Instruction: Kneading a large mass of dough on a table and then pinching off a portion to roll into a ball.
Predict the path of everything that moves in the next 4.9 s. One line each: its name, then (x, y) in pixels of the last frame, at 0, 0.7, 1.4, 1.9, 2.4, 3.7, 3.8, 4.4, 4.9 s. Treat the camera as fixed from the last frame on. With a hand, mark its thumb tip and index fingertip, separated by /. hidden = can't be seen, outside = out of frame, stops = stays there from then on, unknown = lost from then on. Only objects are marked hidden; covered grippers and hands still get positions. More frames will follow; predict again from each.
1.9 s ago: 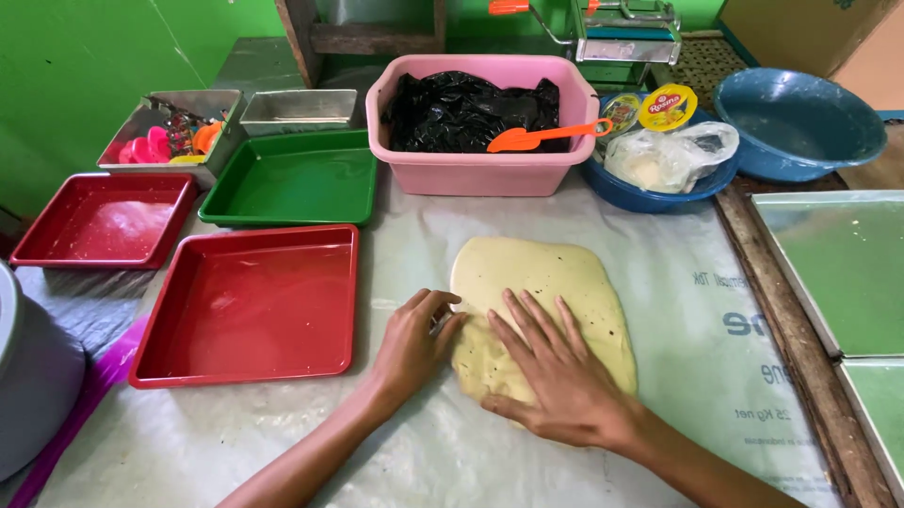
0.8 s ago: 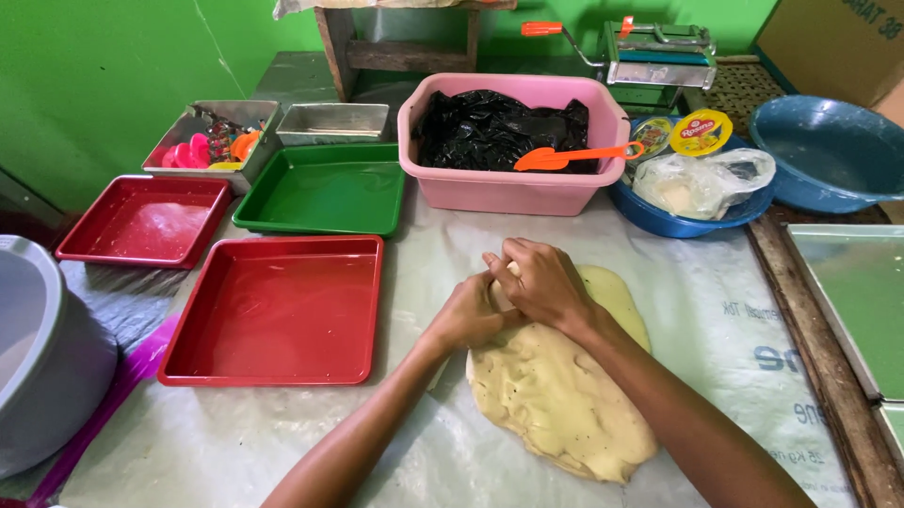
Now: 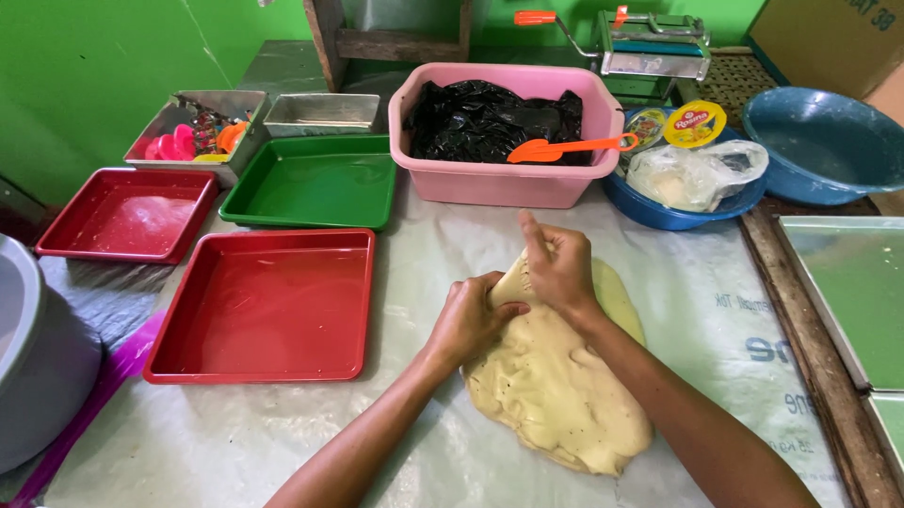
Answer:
small dough portion: hidden (575, 274) (582, 295) (594, 279) (600, 278) (585, 282) (586, 281) (610, 271) (585, 292)
left hand: (526, 316)/(517, 299) (526, 310)/(524, 250) (550, 299)/(559, 267) (549, 281)/(558, 286) (548, 308)/(544, 245) (532, 284)/(532, 282) (533, 282)/(530, 279) (526, 291)/(553, 270) (542, 305)/(552, 275)
right hand: (526, 221)/(536, 272) (551, 301)/(571, 260) (561, 309)/(563, 299) (572, 261)/(562, 273) (575, 233)/(582, 291) (542, 285)/(541, 280) (543, 282)/(545, 276) (588, 263)/(580, 255) (564, 271)/(552, 251)

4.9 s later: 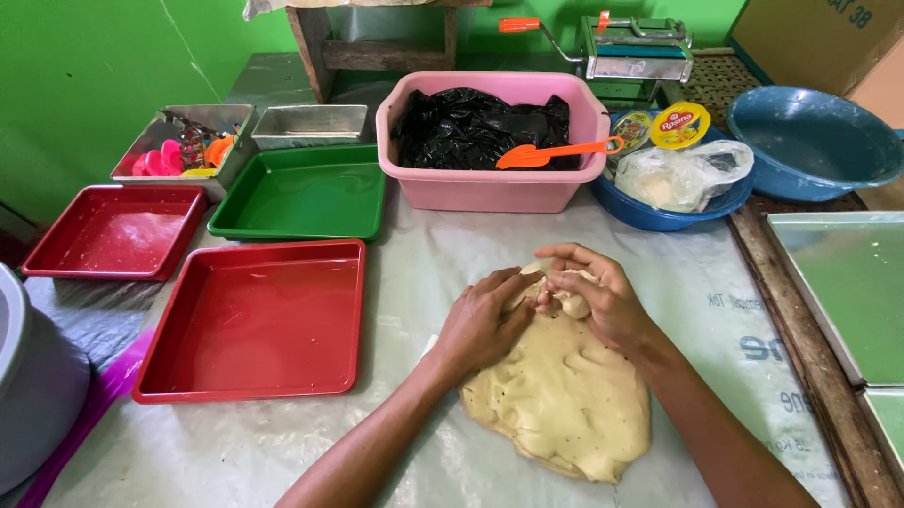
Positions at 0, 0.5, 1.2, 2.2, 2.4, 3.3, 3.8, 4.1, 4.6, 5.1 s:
small dough portion: (572, 294) (580, 295) (528, 282) (501, 306) (504, 308) (517, 306) (514, 304) (513, 305) (509, 306) (506, 326)
left hand: (530, 308)/(539, 278) (532, 308)/(541, 274) (504, 271)/(500, 231) (549, 300)/(521, 327) (548, 299)/(519, 330) (547, 319)/(530, 322) (545, 314)/(528, 316) (547, 316)/(533, 316) (540, 316)/(533, 284) (525, 287)/(537, 309)
right hand: (551, 273)/(538, 254) (569, 252)/(567, 301) (560, 270)/(529, 246) (547, 294)/(540, 267) (548, 293)/(538, 274) (530, 297)/(525, 281) (542, 283)/(531, 272) (533, 287)/(524, 277) (508, 311)/(505, 299) (528, 304)/(515, 298)

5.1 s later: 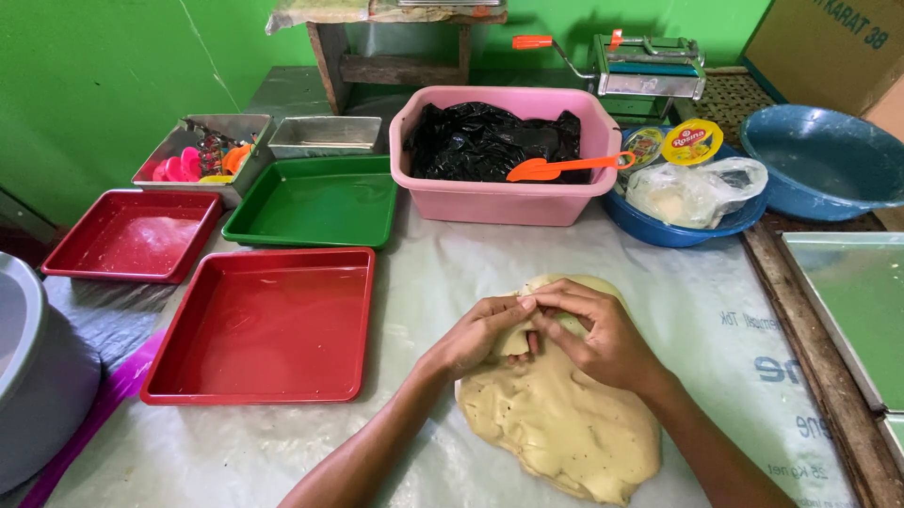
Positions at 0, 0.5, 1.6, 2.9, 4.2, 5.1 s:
small dough portion: (514, 339) (518, 336) (499, 324) (500, 336) (568, 306) (528, 302)
left hand: (534, 300)/(546, 323) (538, 289)/(535, 337) (508, 292)/(512, 310) (515, 309)/(513, 329) (481, 258)/(535, 253) (557, 278)/(567, 284)
right hand: (537, 318)/(524, 312) (525, 322)/(516, 311) (552, 301)/(549, 279) (556, 313)/(534, 315) (554, 268)/(555, 333) (579, 251)/(577, 222)

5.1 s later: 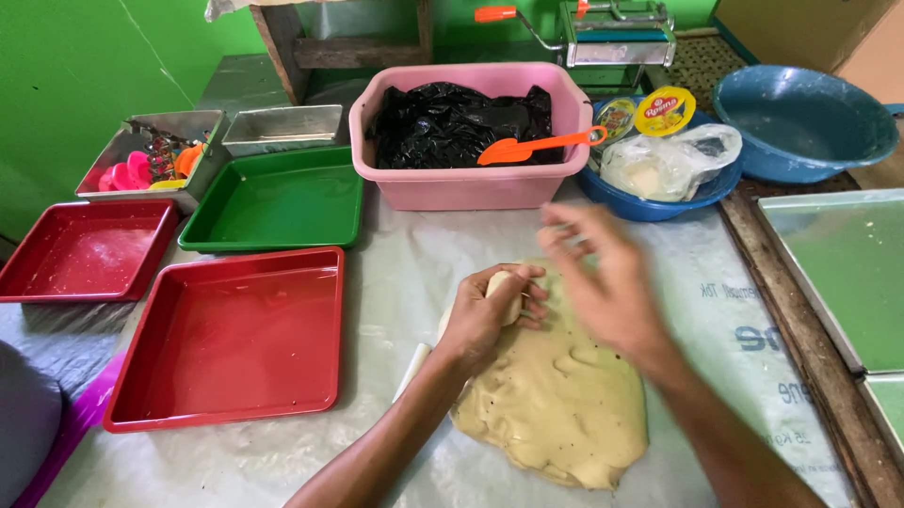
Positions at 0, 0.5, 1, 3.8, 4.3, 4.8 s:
small dough portion: (504, 296) (532, 304) (524, 306) (505, 309) (507, 309) (506, 316)
left hand: (532, 270)/(542, 275) (567, 296)/(558, 311) (560, 308)/(552, 314) (536, 309)/(533, 316) (537, 311)/(534, 317) (519, 284)/(535, 295)

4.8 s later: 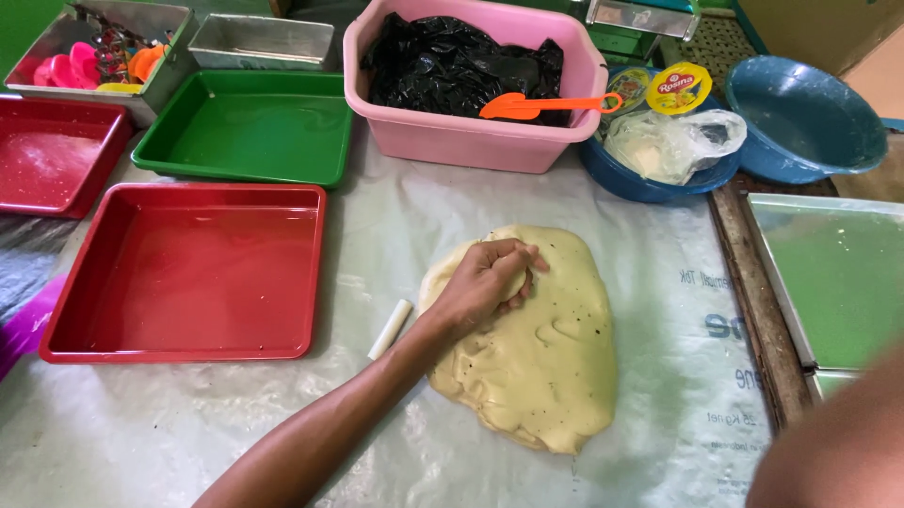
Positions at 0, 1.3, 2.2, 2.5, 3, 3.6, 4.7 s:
small dough portion: (511, 284) hidden (503, 246) (500, 256) (511, 268) stops
left hand: (532, 252)/(545, 266) (443, 175)/(497, 169) (522, 225)/(527, 240) (523, 252)/(521, 251) (523, 259)/(520, 273) (528, 258)/(525, 265) (524, 262)/(515, 259)
right hand: outside/(839, 167) (451, 295)/(464, 211) (478, 288)/(488, 209) (480, 287)/(492, 222) (476, 280)/(478, 246) (490, 283)/(485, 224) (485, 282)/(485, 231)

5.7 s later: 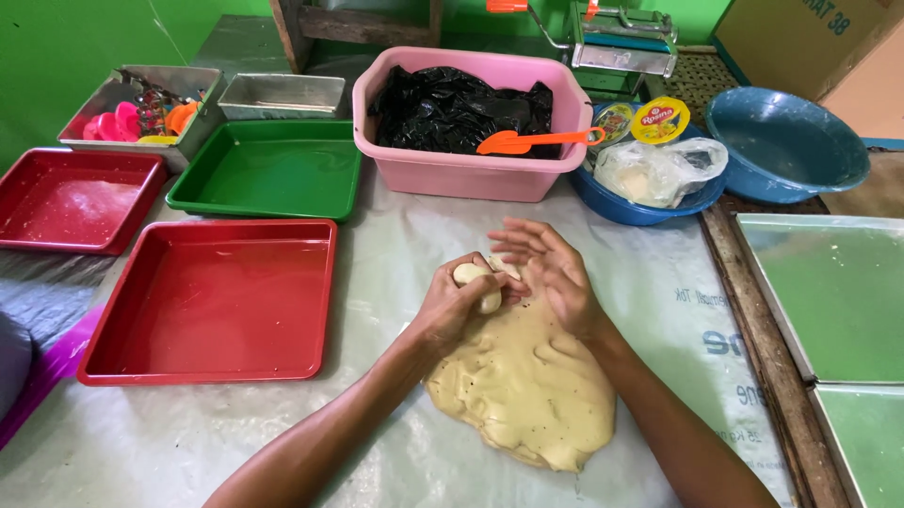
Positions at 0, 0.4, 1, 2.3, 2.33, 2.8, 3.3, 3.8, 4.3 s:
small dough portion: (479, 285) (466, 283) (485, 286) (474, 292) (473, 291) (479, 278) (462, 271) hidden hidden
left hand: (510, 275)/(501, 274) (492, 245)/(483, 311) (454, 230)/(502, 273) (439, 227)/(506, 222) (434, 227)/(505, 221) (502, 254)/(522, 244) (494, 242)/(471, 300) (456, 232)/(543, 260) (484, 237)/(528, 212)
right hand: (529, 263)/(505, 222) (526, 252)/(504, 238) (473, 306)/(471, 250) (496, 283)/(465, 271) (490, 289)/(463, 260) (476, 294)/(483, 230) (529, 242)/(507, 245) (475, 288)/(483, 261) (486, 331)/(496, 231)

